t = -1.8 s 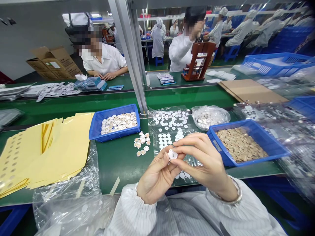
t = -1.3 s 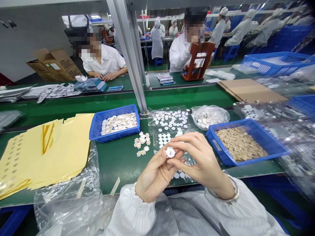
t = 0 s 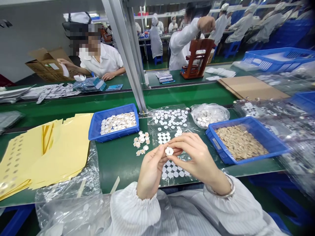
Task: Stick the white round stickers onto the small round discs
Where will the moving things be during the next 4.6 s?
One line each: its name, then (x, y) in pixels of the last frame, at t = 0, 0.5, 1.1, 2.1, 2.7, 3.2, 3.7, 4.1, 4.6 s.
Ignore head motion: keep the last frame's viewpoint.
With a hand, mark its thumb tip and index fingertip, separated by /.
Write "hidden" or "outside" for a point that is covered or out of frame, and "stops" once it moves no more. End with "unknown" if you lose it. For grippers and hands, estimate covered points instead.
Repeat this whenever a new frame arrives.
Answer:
small round disc with white sticker: (169, 151) (171, 154) (185, 129) (179, 117) (178, 115) (178, 114) (203, 117) hidden hidden
small white and tan disc: (138, 153) (138, 153) (138, 153) (138, 153) (138, 153) (138, 153) (138, 153) (137, 153) (155, 153)
left hand: (166, 144)/(176, 140) (163, 147)/(177, 143) (148, 153)/(151, 176) (153, 158)/(159, 163) (141, 152)/(142, 151) (139, 152)/(141, 151) (139, 154)/(139, 151) (139, 154)/(139, 152) (158, 156)/(154, 147)
right hand: (170, 153)/(169, 149) (171, 158)/(171, 151) (184, 131)/(185, 128) (177, 117)/(177, 114) (193, 119)/(191, 118) (175, 114)/(176, 111) (196, 112)/(198, 107) (184, 125)/(183, 121) (155, 152)/(158, 151)

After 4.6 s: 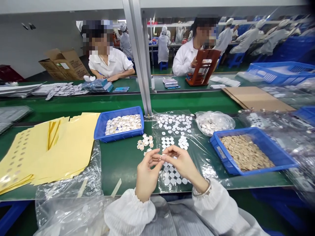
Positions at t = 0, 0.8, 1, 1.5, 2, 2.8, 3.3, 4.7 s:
small white and tan disc: (161, 157) (165, 157) (166, 157) (165, 158) (166, 156) (160, 153) (169, 156) (166, 145)
white round sticker: hidden hidden hidden hidden hidden hidden (186, 147) (170, 165)
left hand: (164, 160)/(160, 151) (165, 157)/(166, 151) (165, 157)/(165, 150) (166, 157)/(167, 153) (167, 158)/(167, 153) (158, 154)/(158, 149) (168, 156)/(168, 153) (162, 144)/(164, 140)
right hand: (161, 156)/(163, 155) (168, 154)/(167, 155) (168, 157)/(167, 158) (169, 158)/(168, 159) (171, 157)/(170, 158) (232, 141)/(233, 139) (184, 148)/(186, 148) (171, 167)/(171, 165)

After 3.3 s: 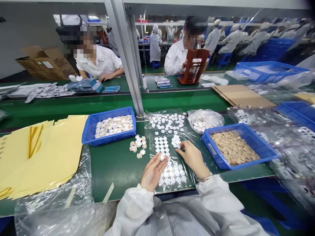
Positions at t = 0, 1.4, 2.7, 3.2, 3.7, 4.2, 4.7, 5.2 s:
small white and tan disc: (162, 157) (158, 146) (165, 155) (165, 154) (164, 153) (164, 152) hidden hidden
white round sticker: (179, 146) (162, 167) (165, 154) (165, 153) (164, 153) (164, 152) hidden hidden
left hand: (161, 157)/(161, 153) (154, 145)/(155, 141) (161, 153)/(163, 148) (159, 151)/(164, 149) (166, 152)/(160, 149) (167, 152)/(159, 146) (155, 149)/(156, 148) (145, 154)/(144, 152)
right hand: (177, 147)/(180, 147) (163, 168)/(163, 166) (165, 158)/(165, 148) (164, 157)/(165, 149) (165, 156)/(165, 152) (165, 155)/(165, 152) (203, 126)/(206, 118) (184, 141)/(183, 138)

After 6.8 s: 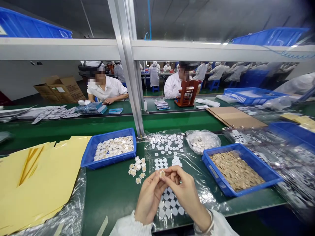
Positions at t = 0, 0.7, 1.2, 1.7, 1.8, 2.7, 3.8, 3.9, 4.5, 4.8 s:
small white and tan disc: (162, 174) (162, 177) (162, 178) (162, 178) (162, 178) (160, 176) (163, 177) (163, 174) (154, 166) (155, 167)
white round sticker: hidden hidden hidden hidden hidden hidden (177, 167) (173, 172) (161, 185) (162, 187)
left hand: (161, 171)/(166, 171) (161, 173)/(167, 170) (163, 175)/(168, 171) (162, 175)/(166, 171) (163, 175)/(167, 172) (158, 172)/(163, 170) (161, 176)/(164, 174) (160, 173)/(164, 171) (151, 166)/(154, 161) (151, 166)/(154, 161)
right hand: (164, 176)/(165, 174) (165, 175)/(164, 177) (167, 175)/(166, 178) (169, 176)/(167, 178) (168, 176)/(167, 177) (192, 171)/(191, 172) (180, 166)/(175, 160) (175, 171)/(170, 169) (163, 185)/(165, 187) (163, 191)/(163, 185)

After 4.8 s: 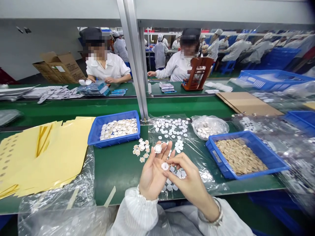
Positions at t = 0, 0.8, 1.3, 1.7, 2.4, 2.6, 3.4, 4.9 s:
small white and tan disc: (158, 149) (167, 159) (169, 162) (169, 162) (169, 164) stops
white round sticker: (165, 167) (170, 162) (169, 162) (169, 163) (170, 164) stops
left hand: (154, 147)/(158, 143) (163, 155)/(168, 152) (167, 160)/(171, 155) (167, 160)/(171, 155) (167, 162)/(172, 156) (168, 163)/(173, 156) (168, 164)/(173, 157) (166, 160)/(176, 154)
right hand: (166, 171)/(166, 165) (172, 164)/(172, 160) (171, 165)/(170, 160) (171, 165)/(171, 161) (172, 166)/(172, 162) (172, 167)/(172, 163) (172, 168)/(173, 164) (173, 167)/(171, 161)

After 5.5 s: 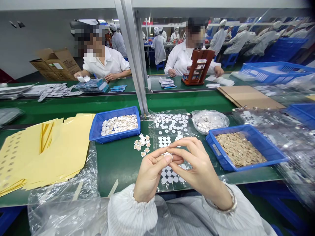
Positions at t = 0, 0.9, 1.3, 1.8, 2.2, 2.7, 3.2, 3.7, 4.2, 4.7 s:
small white and tan disc: (167, 155) (173, 148) (179, 147) (185, 146) hidden hidden hidden hidden hidden hidden
small white and tan disc: (143, 154) (143, 154) (143, 154) (143, 154) (143, 154) (139, 152) (161, 153) (164, 149) (165, 149) (167, 153)
white round sticker: (167, 155) hidden hidden (185, 146) hidden hidden hidden hidden hidden hidden
left hand: (174, 155)/(176, 147) (173, 147)/(171, 139) unknown
right hand: (172, 157)/(166, 152) (175, 151)/(173, 144) (171, 151)/(171, 144) (184, 146)/(185, 142) (199, 132)/(198, 135) (190, 144)/(194, 152) (163, 158)/(162, 152) (167, 150)/(167, 145) (167, 150)/(167, 146) (168, 150)/(166, 152)

